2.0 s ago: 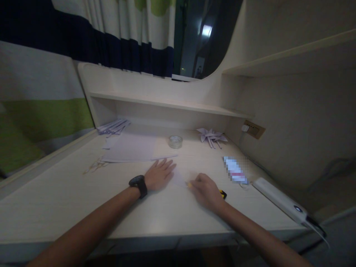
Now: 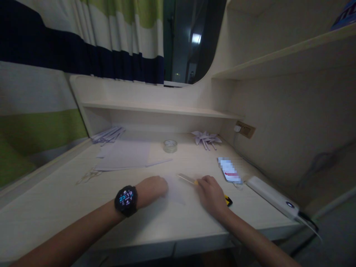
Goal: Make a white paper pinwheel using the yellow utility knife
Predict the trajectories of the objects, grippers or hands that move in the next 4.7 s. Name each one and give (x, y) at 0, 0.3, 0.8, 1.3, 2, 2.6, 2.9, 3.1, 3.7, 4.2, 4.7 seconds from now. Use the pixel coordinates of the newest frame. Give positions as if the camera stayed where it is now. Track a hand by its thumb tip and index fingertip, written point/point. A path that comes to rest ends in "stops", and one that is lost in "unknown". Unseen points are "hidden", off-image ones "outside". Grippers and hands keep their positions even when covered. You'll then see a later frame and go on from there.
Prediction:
yellow utility knife: (205, 188) (206, 187) (206, 185) (204, 184) (205, 184) (201, 187) (195, 187) (194, 188) (194, 191) stops
folded white paper: (172, 188) (169, 184) (165, 164) (166, 171) (167, 171) (170, 171) (170, 183) (171, 187) (167, 189) stops
left hand: (162, 191)/(161, 196) (163, 188)/(161, 194) (162, 165)/(161, 170) (161, 165)/(160, 167) (163, 168)/(162, 170) (164, 169)/(164, 172) (165, 188)/(157, 197) (167, 191)/(168, 188) (171, 188)/(171, 175) stops
right hand: (199, 185)/(196, 184) (199, 185)/(197, 185) (201, 183)/(199, 180) (200, 183)/(199, 175) (200, 181)/(200, 174) (193, 186)/(192, 182) (188, 188)/(188, 187) (185, 189)/(186, 190) (187, 191)/(185, 192) (189, 194)/(186, 193) (187, 194)/(186, 195)

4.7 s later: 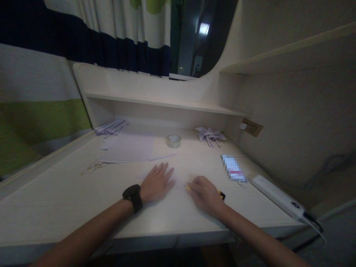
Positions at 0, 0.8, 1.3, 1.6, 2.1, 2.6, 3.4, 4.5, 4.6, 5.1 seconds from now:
yellow utility knife: (199, 190) (199, 191) (206, 195) (211, 191) (211, 186) (213, 188) stops
folded white paper: (170, 183) (170, 183) (168, 179) (166, 177) (165, 181) (167, 179) (172, 174) (165, 168) (165, 168) (165, 163)
left hand: (174, 182)/(174, 170) (173, 185)/(174, 171) (171, 183)/(168, 166) (166, 179)/(164, 169) (166, 177)/(172, 171) (171, 187)/(172, 172) (171, 181)/(172, 177) (158, 159)/(164, 158) (161, 161)/(165, 160) (158, 159)/(160, 155)
right hand: (190, 190)/(189, 190) (192, 193)/(190, 192) (197, 195)/(193, 194) (200, 188)/(198, 188) (203, 179)/(202, 180) (192, 177)/(188, 173) (181, 172)/(178, 175) (177, 168)/(183, 154) (178, 168)/(183, 154) (179, 173)/(175, 165)

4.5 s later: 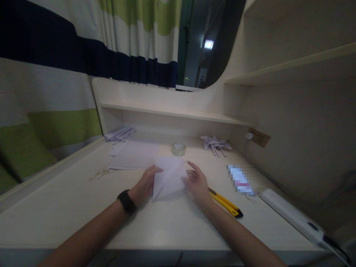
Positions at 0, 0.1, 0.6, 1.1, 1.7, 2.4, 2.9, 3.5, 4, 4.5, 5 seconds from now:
folded white paper: (170, 177) (170, 176) (170, 172) (170, 169) (178, 166) (167, 186) (160, 189) (166, 191) (166, 192) (169, 195) (171, 194)
left hand: (163, 168)/(169, 167) (166, 169)/(170, 168) (163, 167)/(165, 163) (159, 165)/(162, 162) (166, 169)/(166, 164) (167, 180)/(166, 175) (163, 178)/(162, 171) (169, 197)/(171, 183) (162, 207)/(168, 190) (149, 215)/(161, 196) (159, 214)/(165, 196)
right hand: (182, 177)/(188, 163) (182, 178)/(188, 163) (184, 183)/(180, 174) (190, 179)/(183, 170) (192, 169)/(193, 171) (185, 180)/(186, 175) (169, 209)/(165, 188) (169, 213)/(167, 187) (173, 214)/(169, 190) unknown

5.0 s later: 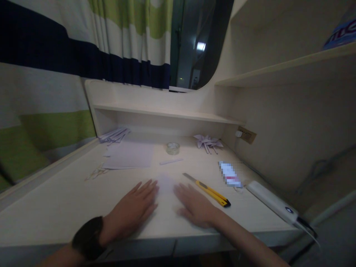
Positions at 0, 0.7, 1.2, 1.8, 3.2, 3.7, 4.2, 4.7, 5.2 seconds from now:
yellow utility knife: (207, 190) (205, 188) (205, 188) (205, 187) (198, 191) (196, 195) stops
left hand: (154, 208)/(160, 192) (172, 192)/(172, 173) (171, 193)/(173, 168) (170, 186)/(173, 171) (166, 173)/(166, 169) (166, 174)/(167, 173) (163, 170)/(163, 167) (170, 195)/(175, 184) (170, 194)/(175, 183)

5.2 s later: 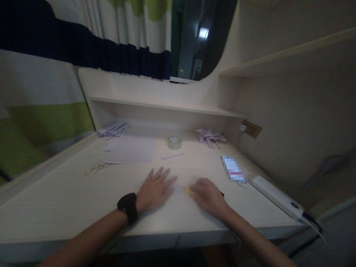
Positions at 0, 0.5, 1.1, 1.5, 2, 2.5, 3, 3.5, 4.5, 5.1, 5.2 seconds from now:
yellow utility knife: (198, 191) (197, 192) (197, 193) (198, 193) (204, 197) (209, 190) (212, 184) (200, 180) (193, 184) stops
folded white paper: (167, 186) (166, 186) (166, 186) (166, 187) (167, 186) (168, 188) (166, 158) (167, 167) (168, 183) stops
right hand: (194, 194)/(190, 189) (192, 194)/(189, 191) (192, 194)/(189, 192) (193, 195)/(190, 192) (201, 201)/(196, 197) (205, 191)/(202, 187) (209, 184)/(206, 180) (196, 180)/(193, 176) (189, 185)/(187, 183) (189, 187)/(187, 184) (189, 188)/(187, 185)

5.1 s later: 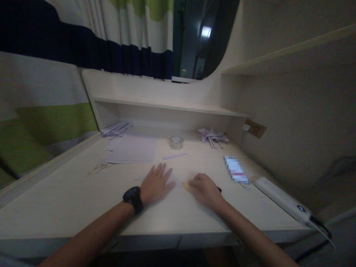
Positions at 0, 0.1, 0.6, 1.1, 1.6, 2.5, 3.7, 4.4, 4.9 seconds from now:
yellow utility knife: (195, 185) (195, 186) (195, 187) (195, 187) (195, 187) (197, 188) (204, 167) stops
folded white paper: (169, 183) (169, 183) (168, 183) (168, 183) (168, 183) (168, 184) (170, 184) (174, 162) (169, 156)
right hand: (190, 188)/(188, 185) (191, 188)/(188, 186) (190, 188)/(188, 187) (190, 188)/(189, 188) (191, 189)/(189, 188) (192, 190)/(190, 188) (200, 163)/(202, 165) (200, 159)/(202, 161) (201, 162)/(204, 164)

